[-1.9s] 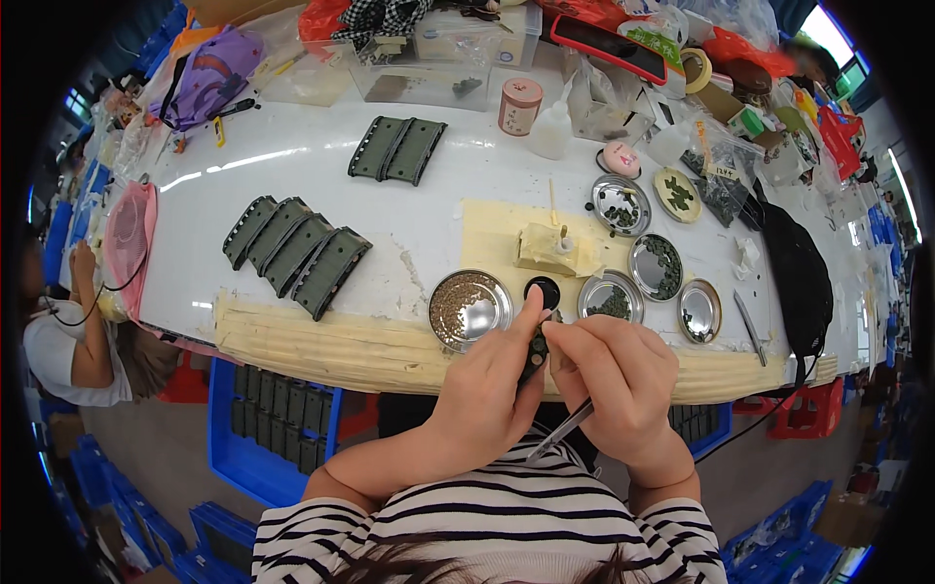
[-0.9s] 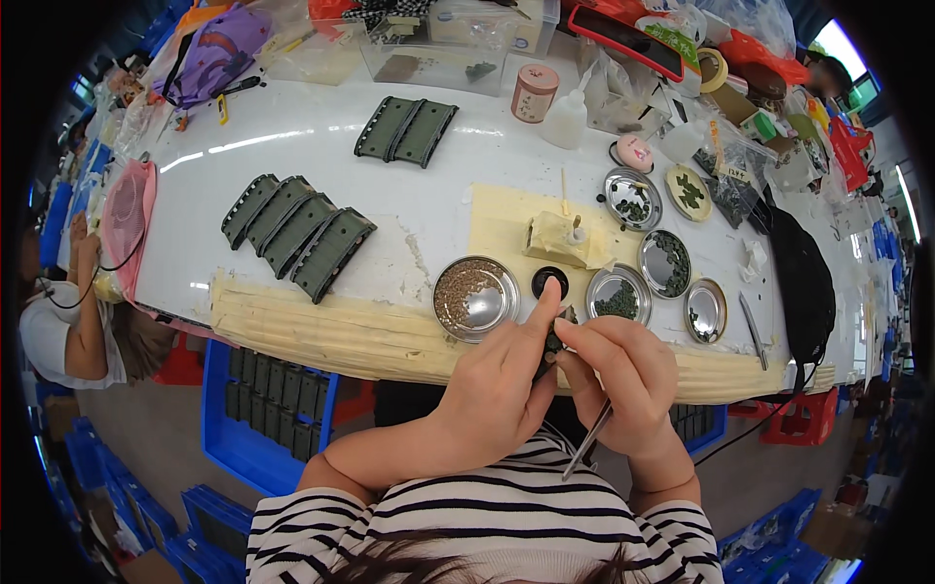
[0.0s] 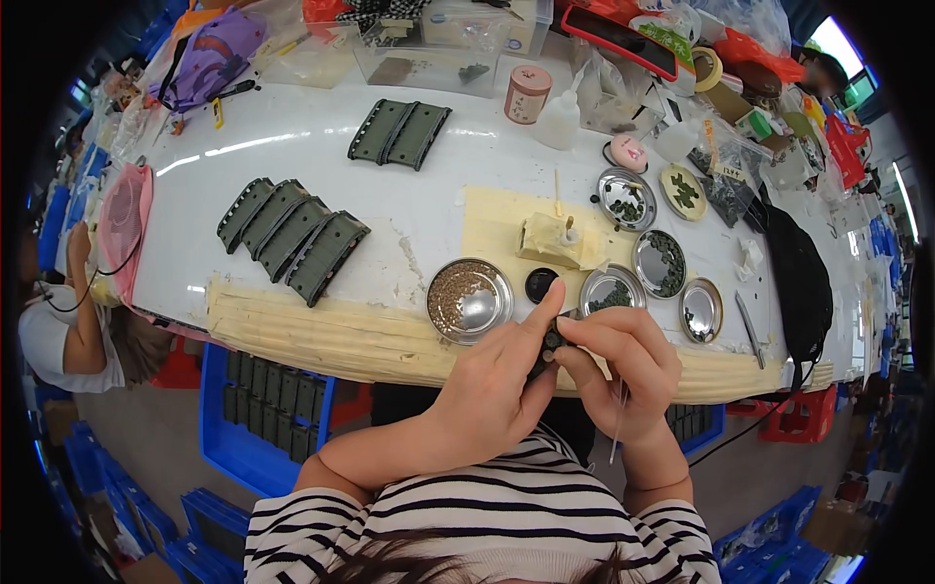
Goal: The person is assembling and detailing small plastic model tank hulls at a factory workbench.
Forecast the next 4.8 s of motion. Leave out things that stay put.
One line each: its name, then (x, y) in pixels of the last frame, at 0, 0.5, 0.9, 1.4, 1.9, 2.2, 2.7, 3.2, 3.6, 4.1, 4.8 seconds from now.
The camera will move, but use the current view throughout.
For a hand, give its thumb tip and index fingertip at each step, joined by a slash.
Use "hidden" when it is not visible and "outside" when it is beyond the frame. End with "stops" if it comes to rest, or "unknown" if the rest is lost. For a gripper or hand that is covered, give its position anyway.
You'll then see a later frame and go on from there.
green model tank hull: (548, 346) (549, 352) (526, 343) (521, 346) (519, 353) (509, 353) (494, 374) (498, 371) (487, 338) (509, 329) (514, 348)
metal tweezers: (619, 412) (645, 402) (638, 411) (600, 423) (592, 432) (695, 418) (644, 386) (635, 387) (665, 287) (605, 269) (644, 287)
thin glue applicator needle: (570, 223) (570, 223) (570, 223) (570, 223) (570, 223) (570, 223) (570, 223) (570, 223) (570, 223) (570, 220) (586, 259)
left hand: (546, 369)/(555, 279) (549, 372)/(564, 309) (530, 360)/(545, 325) (526, 364)/(537, 326) (525, 367)/(540, 328) (513, 360)/(533, 319) (489, 349)/(539, 323) (503, 354)/(541, 317) (466, 287)/(515, 294) (497, 269)/(532, 286) (504, 285)/(552, 297)
right hand: (554, 353)/(569, 323) (575, 352)/(596, 319) (579, 348)/(593, 328) (569, 349)/(580, 324) (567, 358)/(578, 328) (693, 422)/(627, 354) (591, 410)/(605, 355) (579, 401)/(587, 360) (619, 289)/(637, 267) (574, 237)/(585, 219) (615, 243)/(602, 248)

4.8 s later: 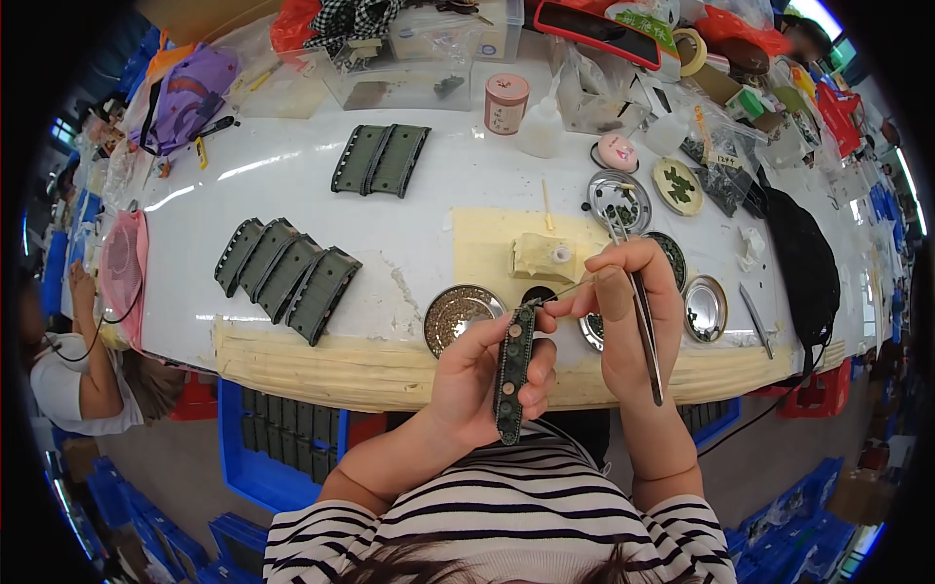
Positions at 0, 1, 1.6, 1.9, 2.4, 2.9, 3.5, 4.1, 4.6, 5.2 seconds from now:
green model tank hull: (513, 374) (519, 360) (507, 361) (506, 362) (499, 356) (498, 348) (501, 370) (509, 370) (508, 385) (360, 318)
metal tweezers: (638, 307) (617, 304) (635, 328) (634, 328) (647, 289) (605, 291) (583, 376) (600, 382) (633, 395) (676, 376)
thin glue applicator needle: (576, 285) (581, 242) (568, 324) (568, 324) (592, 250) (561, 242) stops
left hand: (498, 311)/(547, 320) (499, 331)/(529, 291) (533, 378)/(527, 320) (532, 378)/(526, 321) (514, 367)/(517, 316) (456, 339)/(515, 306) (454, 324)/(528, 322) (468, 344)/(535, 334) (504, 399)/(525, 335) (376, 332)/(351, 284)
right hand: (605, 265)/(593, 269) (591, 251)/(603, 245) (586, 301)/(581, 295) (593, 295)/(585, 298) (607, 242)/(614, 241) (571, 256)/(581, 232) (515, 391)/(534, 318) (539, 421)/(562, 327) (564, 408)/(573, 360) (609, 376)/(621, 331)

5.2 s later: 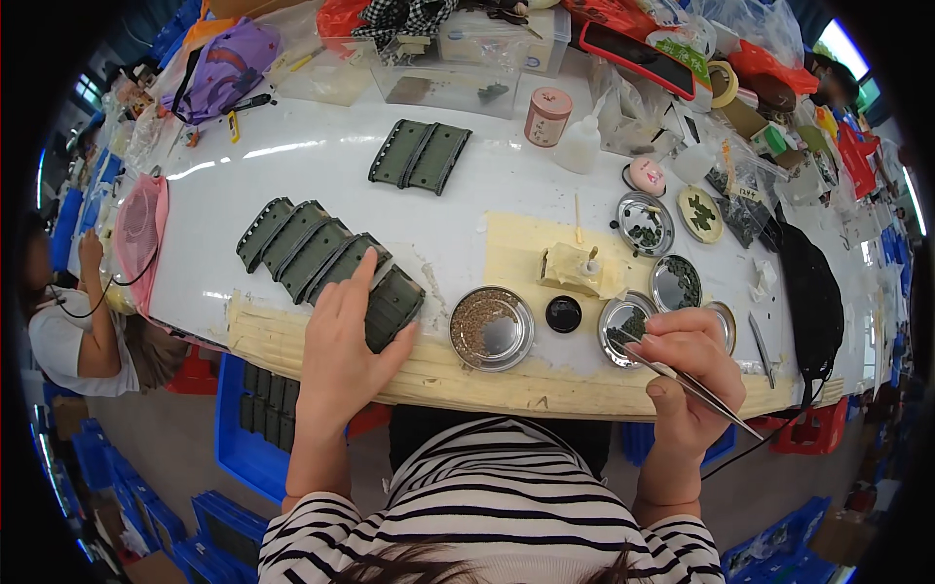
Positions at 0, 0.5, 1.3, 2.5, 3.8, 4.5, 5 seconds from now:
green model tank hull: (389, 307) (363, 285) stops
green model tank hull: (399, 153) (399, 153) (506, 427) (525, 364) (555, 372) (553, 373) (490, 331)
metal tweezers: (692, 388) (723, 375) (583, 425) (667, 341) (657, 400) (650, 408) (642, 342)
left hand: (401, 323)/(381, 272) (367, 178)/(352, 178) (471, 443)/(473, 382) (535, 374)/(536, 314) (542, 341)/(554, 371) (539, 342)/(555, 372) (502, 346)/(487, 268)
right hand: (632, 383)/(645, 343) (685, 368)/(690, 336) (530, 463)/(565, 430) (632, 329)/(634, 328) (605, 405)/(588, 371) (590, 412)/(583, 371) (605, 325)/(594, 320)

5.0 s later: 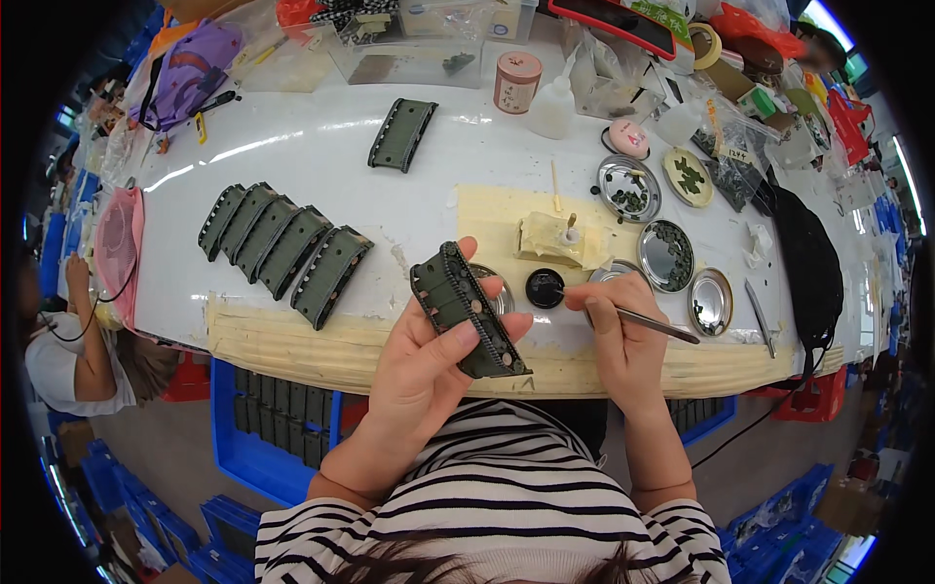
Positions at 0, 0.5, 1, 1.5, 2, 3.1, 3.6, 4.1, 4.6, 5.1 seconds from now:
metal tweezers: (631, 315) (618, 312) (653, 350) (640, 360) (636, 358) (621, 380) (628, 389) (623, 403) (641, 415) (603, 423)
left hand: (474, 329)/(457, 245) (453, 318)/(452, 264) (449, 307)/(439, 264) (464, 316)/(464, 272) (464, 315)/(465, 271) (469, 318)/(461, 276) (470, 319)/(466, 273) (470, 320)/(472, 275) (465, 303)/(474, 247) (474, 298)/(486, 247)
right hand: (589, 298)/(577, 294) (576, 293)/(568, 288) (600, 329)/(585, 315) (582, 348)/(561, 334) (576, 346)/(557, 331) (570, 359)/(553, 340) (575, 375)/(560, 346) (572, 384)/(557, 360) (590, 436)/(578, 375) (536, 429)/(546, 371)

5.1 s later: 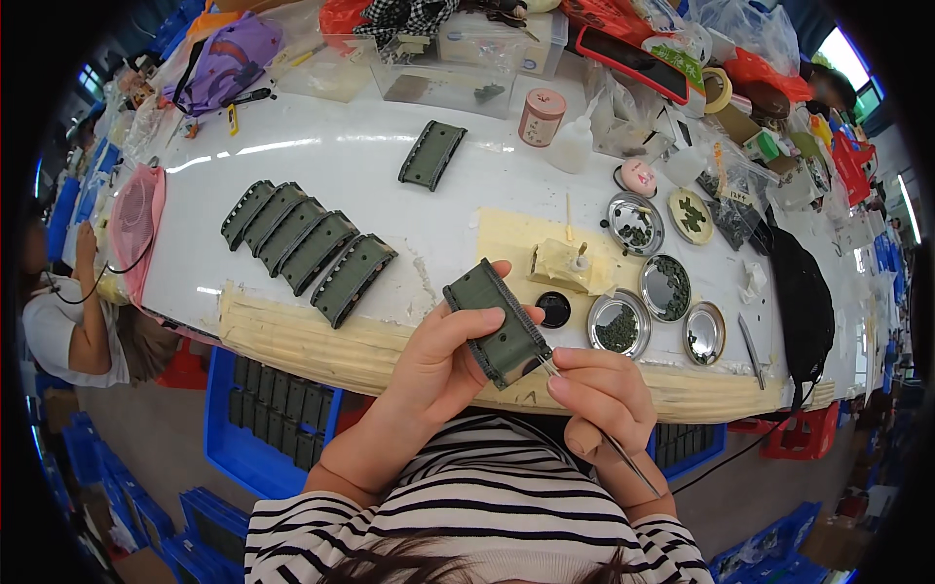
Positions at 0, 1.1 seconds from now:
right hand: (539, 433)/(554, 378) (553, 411)/(555, 378)

